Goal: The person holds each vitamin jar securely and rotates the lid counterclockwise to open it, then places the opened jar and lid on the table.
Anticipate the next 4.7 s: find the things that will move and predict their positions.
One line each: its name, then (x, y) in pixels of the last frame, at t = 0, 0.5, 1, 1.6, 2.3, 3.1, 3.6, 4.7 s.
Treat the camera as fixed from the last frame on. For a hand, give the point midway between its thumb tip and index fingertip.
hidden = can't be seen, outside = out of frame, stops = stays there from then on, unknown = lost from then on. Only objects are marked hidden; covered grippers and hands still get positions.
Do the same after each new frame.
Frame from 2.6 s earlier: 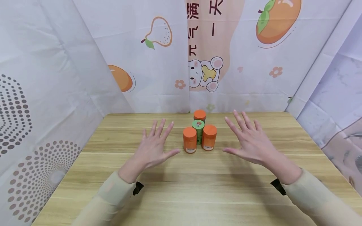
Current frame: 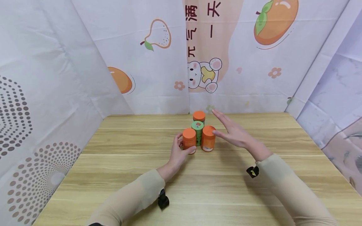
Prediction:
orange vitamin jar: (189, 144) (188, 144) (181, 141) (174, 138) (170, 141) (171, 141) (172, 142) (173, 145)
orange jar lid: (189, 134) (187, 133) (180, 131) (179, 128) (181, 132) (184, 135) (185, 137) (187, 140)
left hand: (187, 140) (187, 140) (180, 138) (175, 136) (174, 140) (174, 142) (176, 144) (177, 148)
right hand: (211, 121) (207, 117) (199, 118) (187, 121) (179, 131) (180, 137) (182, 139) (185, 144)

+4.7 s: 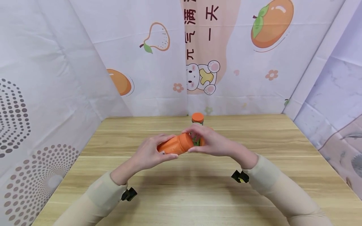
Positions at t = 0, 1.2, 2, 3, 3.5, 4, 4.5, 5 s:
right hand: (184, 145) (184, 143) (184, 139) (184, 143) (185, 143) (185, 136) (183, 140) (184, 143)

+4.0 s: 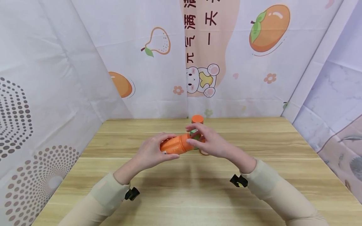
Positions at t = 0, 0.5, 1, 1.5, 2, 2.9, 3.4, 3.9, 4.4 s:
right hand: (184, 137) (183, 141) (183, 144) (184, 139) (184, 143) (185, 146) (184, 138) (184, 144) (185, 146)

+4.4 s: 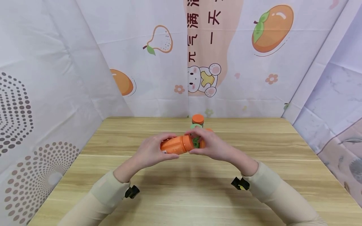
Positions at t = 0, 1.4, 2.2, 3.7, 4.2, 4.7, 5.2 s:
orange vitamin jar: (174, 146) (172, 146) (173, 146) (172, 146) (169, 145) (167, 144) (162, 144)
left hand: (177, 149) (176, 148) (176, 149) (175, 149) (172, 148) (169, 147) (162, 147)

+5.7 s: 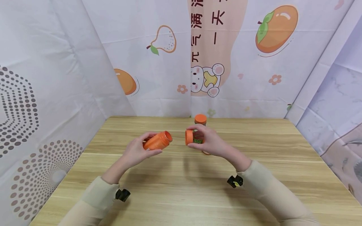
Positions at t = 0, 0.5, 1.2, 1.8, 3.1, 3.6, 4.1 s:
orange vitamin jar: (158, 141) (151, 139) (146, 136) (144, 137) (141, 139) stops
orange jar lid: (189, 137) (183, 134) (175, 130) (168, 133) (163, 138) (161, 143) (160, 146)
left hand: (158, 144) (152, 141) (146, 135) (144, 135) (138, 138) stops
right hand: (186, 139) (180, 136) (172, 131) (166, 134) (161, 139) (159, 145) (158, 148)

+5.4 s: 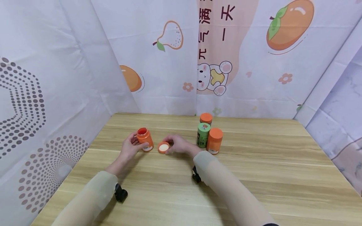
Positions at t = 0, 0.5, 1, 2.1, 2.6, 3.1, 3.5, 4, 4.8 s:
left hand: (141, 137) (141, 138) (137, 136) (142, 130) (159, 135) (171, 135) (181, 135) (192, 132) (200, 133)
right hand: (162, 149) (164, 146) (164, 141) (181, 132) (197, 131) (213, 131) (219, 130) (224, 132) (230, 137)

